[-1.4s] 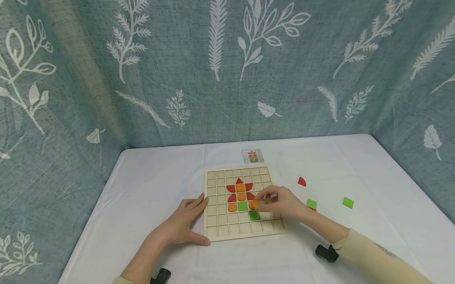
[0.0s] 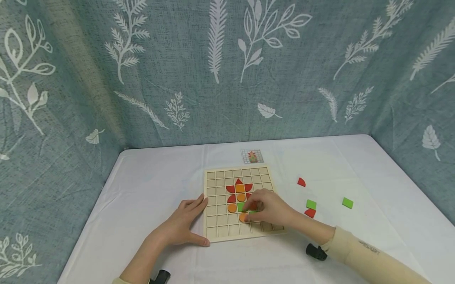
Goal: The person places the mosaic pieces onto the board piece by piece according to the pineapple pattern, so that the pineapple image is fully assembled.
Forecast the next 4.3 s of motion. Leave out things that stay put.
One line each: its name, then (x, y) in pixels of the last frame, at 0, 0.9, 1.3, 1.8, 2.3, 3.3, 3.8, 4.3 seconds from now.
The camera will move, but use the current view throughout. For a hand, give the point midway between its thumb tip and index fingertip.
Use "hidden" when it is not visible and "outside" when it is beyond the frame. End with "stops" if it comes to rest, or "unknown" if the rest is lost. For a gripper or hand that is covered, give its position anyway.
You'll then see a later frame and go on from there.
green square tile: (311, 204) (311, 204) (311, 204) (311, 204) (311, 205) (298, 200) (268, 201) (240, 211)
right hand: (235, 212) (276, 195) (291, 195) (302, 199) (303, 202) (289, 199) (261, 200) (234, 210)

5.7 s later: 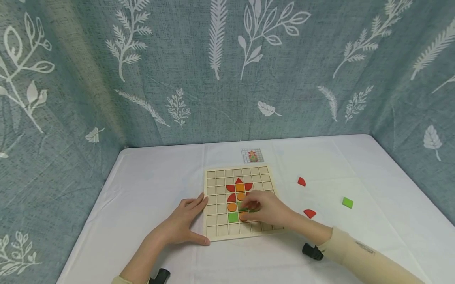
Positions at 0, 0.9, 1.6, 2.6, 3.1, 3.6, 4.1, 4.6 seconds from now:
red quarter-circle tile: (301, 181) (301, 181) (301, 181) (298, 180) (297, 180) (290, 181) (272, 197) (261, 214)
right hand: (231, 211) (278, 189) (296, 182) (289, 179) (288, 180) (280, 182) (264, 198) (253, 214)

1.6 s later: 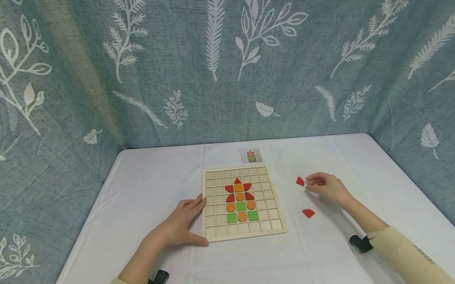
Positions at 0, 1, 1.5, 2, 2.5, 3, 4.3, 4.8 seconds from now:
red quarter-circle tile: (300, 181) (297, 180) (296, 180) (289, 182) (271, 198) (260, 215) (254, 226) (254, 226)
right hand: (295, 182) (288, 180) (287, 180) (279, 183) (263, 198) (252, 215) (246, 223) (247, 222)

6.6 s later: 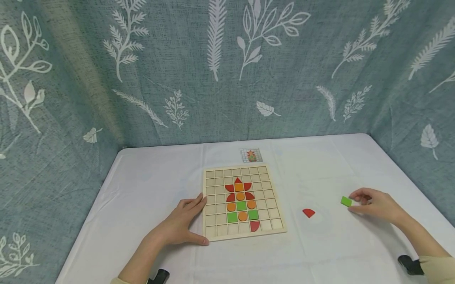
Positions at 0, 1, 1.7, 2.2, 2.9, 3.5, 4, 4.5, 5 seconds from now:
green square tile: (346, 201) (322, 191) (279, 193) (253, 210) (244, 227) stops
right hand: (337, 201) (314, 190) (273, 193) (247, 208) (238, 224) (247, 215) (284, 205) (297, 211) (290, 208)

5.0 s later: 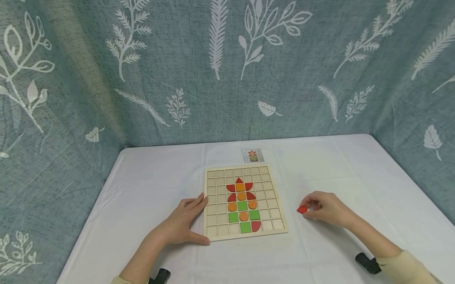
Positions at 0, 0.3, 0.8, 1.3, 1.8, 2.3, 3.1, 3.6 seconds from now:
red quarter-circle tile: (302, 210) (299, 208) (299, 208) (295, 206) (293, 206) (272, 207) (235, 228) hidden
right hand: (291, 209) (289, 205) (288, 207) (287, 206) (286, 205) (266, 207) (230, 225) unknown

